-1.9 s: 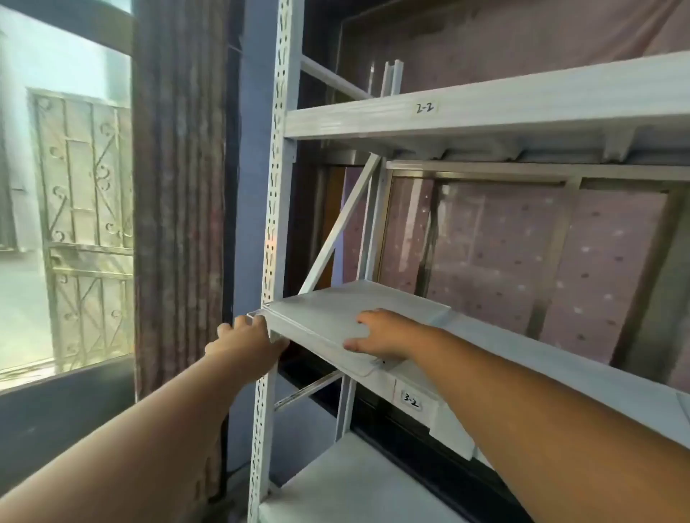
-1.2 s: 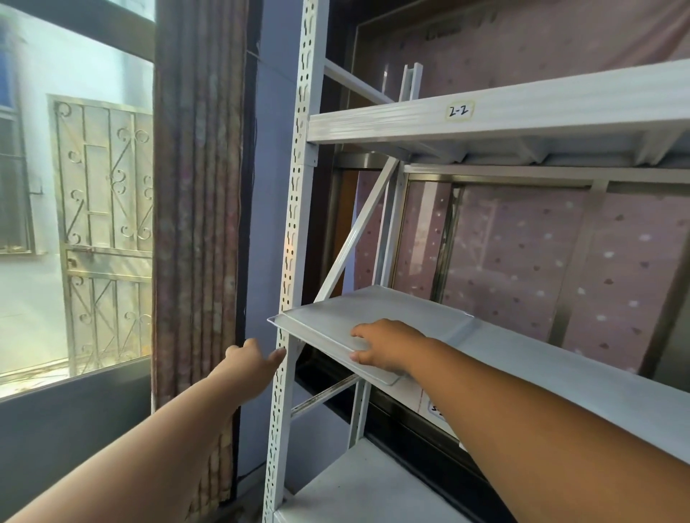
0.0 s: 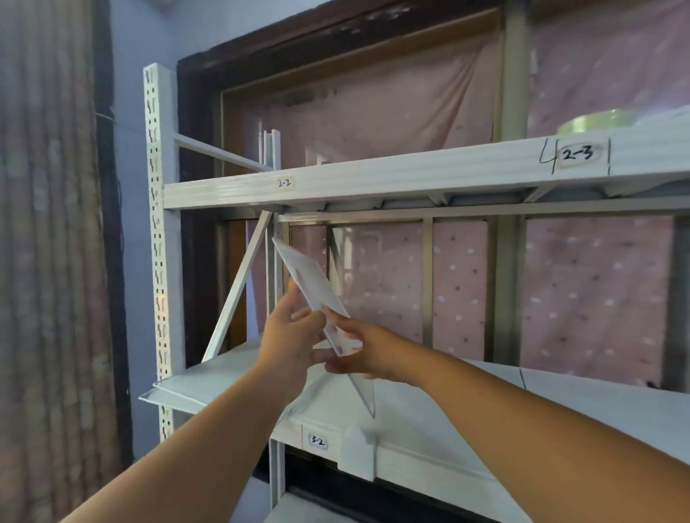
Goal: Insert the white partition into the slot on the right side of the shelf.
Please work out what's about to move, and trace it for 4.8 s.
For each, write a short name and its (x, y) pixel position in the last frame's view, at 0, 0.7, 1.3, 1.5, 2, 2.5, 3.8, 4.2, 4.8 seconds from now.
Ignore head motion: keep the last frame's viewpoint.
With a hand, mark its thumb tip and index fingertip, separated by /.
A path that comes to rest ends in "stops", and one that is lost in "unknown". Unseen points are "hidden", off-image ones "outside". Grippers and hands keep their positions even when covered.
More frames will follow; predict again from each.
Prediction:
white translucent partition panel: (321, 307) (460, 310) outside outside outside outside outside outside outside
left hand: (328, 318)/(311, 273) (473, 314)/(455, 283) outside outside outside outside outside outside outside
right hand: (320, 363)/(319, 298) (452, 346)/(455, 286) outside outside outside outside outside outside outside

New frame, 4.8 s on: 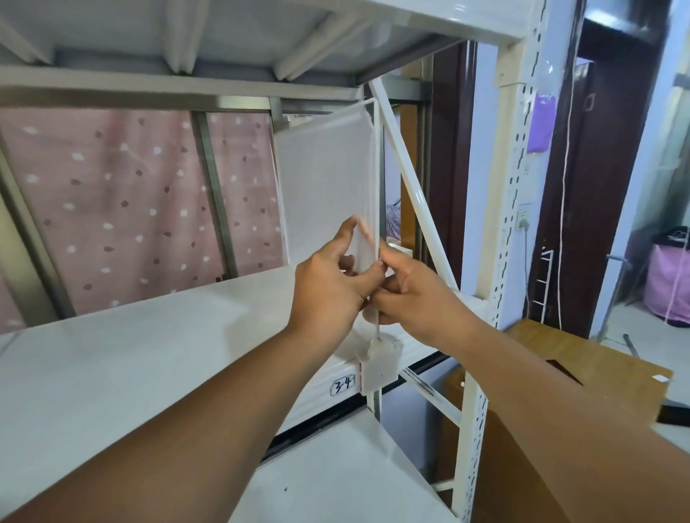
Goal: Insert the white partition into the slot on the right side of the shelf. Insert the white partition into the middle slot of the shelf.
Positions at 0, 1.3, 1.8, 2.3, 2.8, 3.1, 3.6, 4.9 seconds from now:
white translucent partition panel: (329, 210) (190, 244) stops
left hand: (379, 260)/(347, 216) (162, 315)/(164, 259) outside outside unknown
right hand: (370, 295)/(351, 239) (206, 287)/(238, 240) (6, 352)/(50, 283) outside unknown

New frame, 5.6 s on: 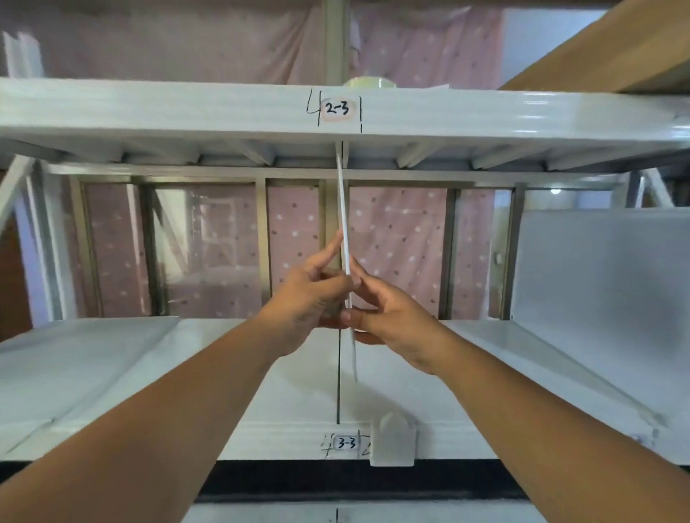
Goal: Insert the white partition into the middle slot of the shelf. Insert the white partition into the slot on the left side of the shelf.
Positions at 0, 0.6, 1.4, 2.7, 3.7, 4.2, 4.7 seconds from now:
white translucent partition panel: (346, 264) (386, 285) (384, 281) (391, 291) (340, 300) stops
white translucent partition panel: (70, 367) (70, 367) (70, 367) (70, 367) (70, 367) (70, 367) outside
left hand: (358, 280)/(350, 233) (407, 311)/(395, 258) (404, 319)/(393, 263) (399, 355)/(392, 301) (163, 306)/(143, 279) outside outside
right hand: (334, 312)/(344, 250) (385, 338)/(377, 294) (384, 347)/(376, 302) (388, 377)/(379, 339) (191, 306)/(205, 267) (62, 367)/(99, 340) outside

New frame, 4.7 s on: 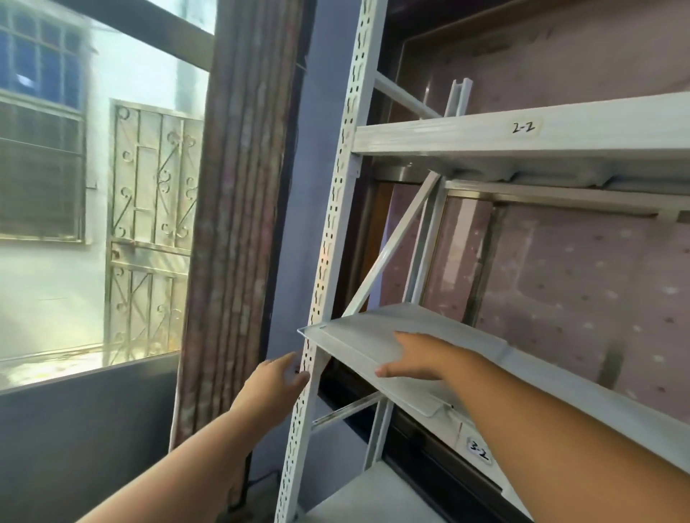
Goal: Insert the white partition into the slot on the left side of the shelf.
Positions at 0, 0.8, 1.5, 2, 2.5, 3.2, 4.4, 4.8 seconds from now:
white translucent partition panel: (399, 343) (420, 316) (582, 328) (607, 327) (616, 326) (614, 327) (622, 327) (620, 338)
left hand: (308, 369)/(299, 351) (386, 310)/(371, 319) (538, 312)/(555, 298) (569, 308)/(592, 301) (590, 316)/(600, 299) (595, 318)/(623, 306) (600, 350)/(586, 369) (598, 360)/(564, 385)
right hand: (374, 368)/(395, 329) (423, 336)/(429, 316) (529, 344)/(530, 324) (547, 339)/(573, 304) (560, 344)/(584, 309) (568, 346)/(590, 309) (573, 372)/(585, 337) (559, 391)/(584, 351)

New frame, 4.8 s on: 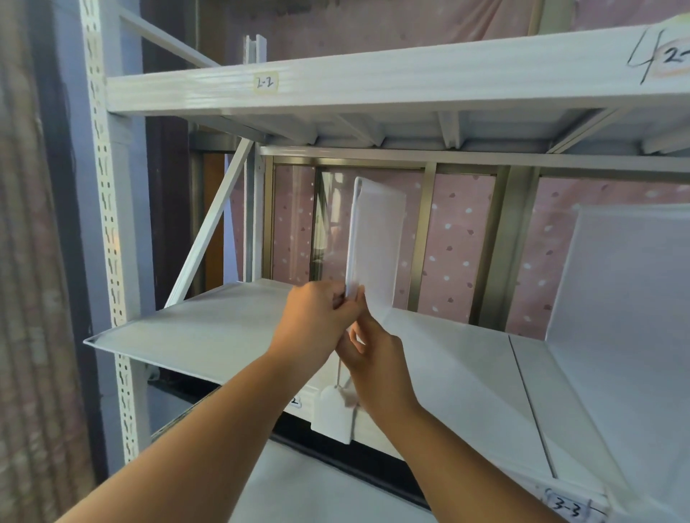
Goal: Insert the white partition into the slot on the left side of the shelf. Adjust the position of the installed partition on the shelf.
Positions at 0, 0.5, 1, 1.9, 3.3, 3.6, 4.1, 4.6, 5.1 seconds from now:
white translucent partition panel: (627, 340) (627, 340) (627, 340) (627, 340) (627, 340) (627, 340) (627, 340) (627, 340) (680, 337)
white translucent partition panel: (372, 270) (374, 270) (372, 268) (361, 259) (329, 256) (333, 256) (346, 264) stops
white plastic slot clip: (333, 414) (333, 414) (333, 414) (319, 407) (283, 394) stops
left hand: (356, 292)/(339, 319) (345, 319)/(336, 336) (297, 400)/(299, 391) (342, 421)/(364, 414) (301, 401)/(354, 409) (298, 403)/(352, 410) (334, 429)/(394, 443) (482, 449)/(573, 487) (487, 449)/(609, 482)
right hand: (336, 325)/(354, 287) (335, 341)/(357, 303) (342, 398)/(362, 362) (332, 401)/(366, 398) (286, 390)/(340, 370) (299, 394)/(341, 382) (392, 455)/(385, 398) outside outside/(658, 446)

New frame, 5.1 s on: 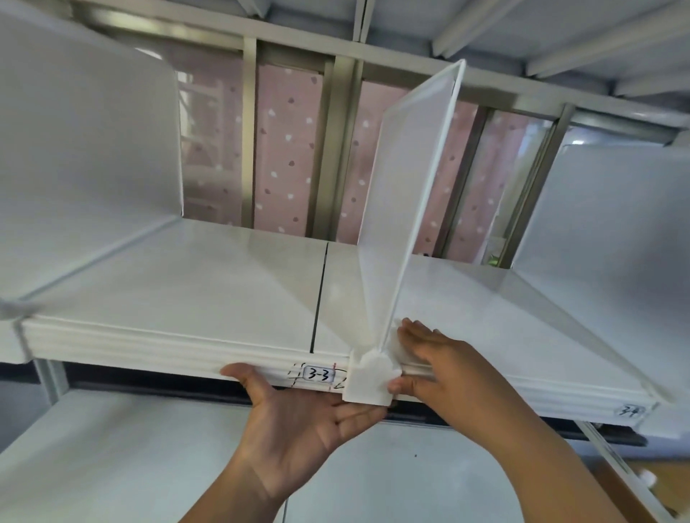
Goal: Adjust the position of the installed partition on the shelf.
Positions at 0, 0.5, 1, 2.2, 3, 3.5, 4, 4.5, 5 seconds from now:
white translucent partition panel: (615, 253) (615, 253) (615, 253) (615, 253) (615, 253) (615, 253) (615, 253) (625, 242) (620, 241)
white translucent partition panel: (401, 210) (400, 205) (384, 204) (351, 200) (328, 214) stops
white plastic slot clip: (371, 378) (370, 378) (350, 375) (316, 371) (311, 371) (311, 371) hidden hidden hidden
left hand: (238, 342)/(364, 346) (233, 342)/(359, 346) (243, 344)/(347, 349) (242, 350)/(296, 345) (335, 379)/(361, 406) (612, 415)/(606, 456) (653, 379)/(651, 410) (675, 390)/(641, 396) (673, 395)/(636, 393)
right hand: (386, 378)/(399, 311) (383, 384)/(397, 323) (363, 379)/(402, 352) (313, 374)/(399, 370) (425, 390)/(421, 368) outside outside (689, 413)/(680, 374) (682, 411)/(682, 377)

